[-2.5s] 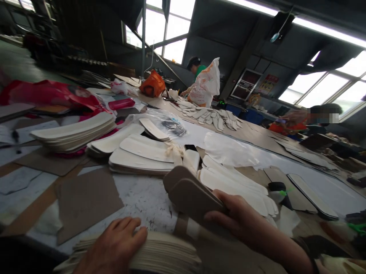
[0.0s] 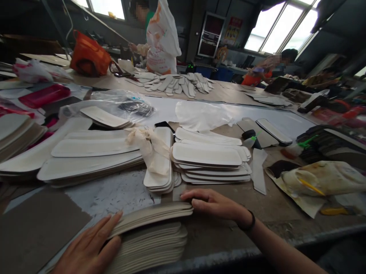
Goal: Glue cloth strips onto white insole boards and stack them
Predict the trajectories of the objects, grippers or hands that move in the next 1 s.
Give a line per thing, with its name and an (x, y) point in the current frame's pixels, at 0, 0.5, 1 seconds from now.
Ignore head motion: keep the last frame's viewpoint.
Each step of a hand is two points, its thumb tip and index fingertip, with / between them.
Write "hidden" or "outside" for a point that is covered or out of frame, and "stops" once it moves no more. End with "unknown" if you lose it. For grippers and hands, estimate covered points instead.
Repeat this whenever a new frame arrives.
right hand: (192, 202)/(181, 199) (193, 194)/(186, 193) (203, 162)/(204, 148)

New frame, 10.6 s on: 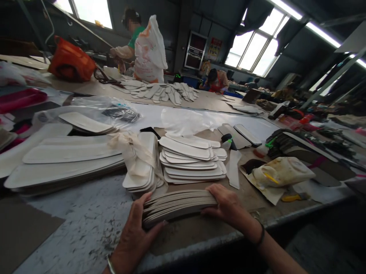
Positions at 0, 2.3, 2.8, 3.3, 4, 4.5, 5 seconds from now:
thick stack of insole boards: (178, 206) hidden hidden hidden (162, 226) (166, 222) (153, 225)
right hand: (204, 212)/(207, 195) (193, 133)/(197, 135) (186, 152)/(191, 148) (189, 151)/(196, 149) (187, 200)/(181, 197) (213, 194)/(194, 187) (197, 201)/(190, 200)

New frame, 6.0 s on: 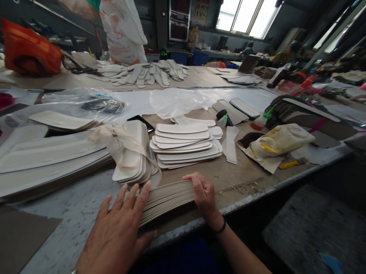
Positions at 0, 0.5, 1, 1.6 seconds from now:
thick stack of insole boards: (154, 204) (156, 205) (161, 202) (162, 202)
left hand: (141, 225)/(145, 186) (142, 211)/(150, 187) (144, 209)/(147, 189) (145, 210)/(147, 191)
right hand: (195, 175)/(184, 181) (214, 199)/(210, 186) (210, 210)/(207, 193) (207, 206)/(205, 195)

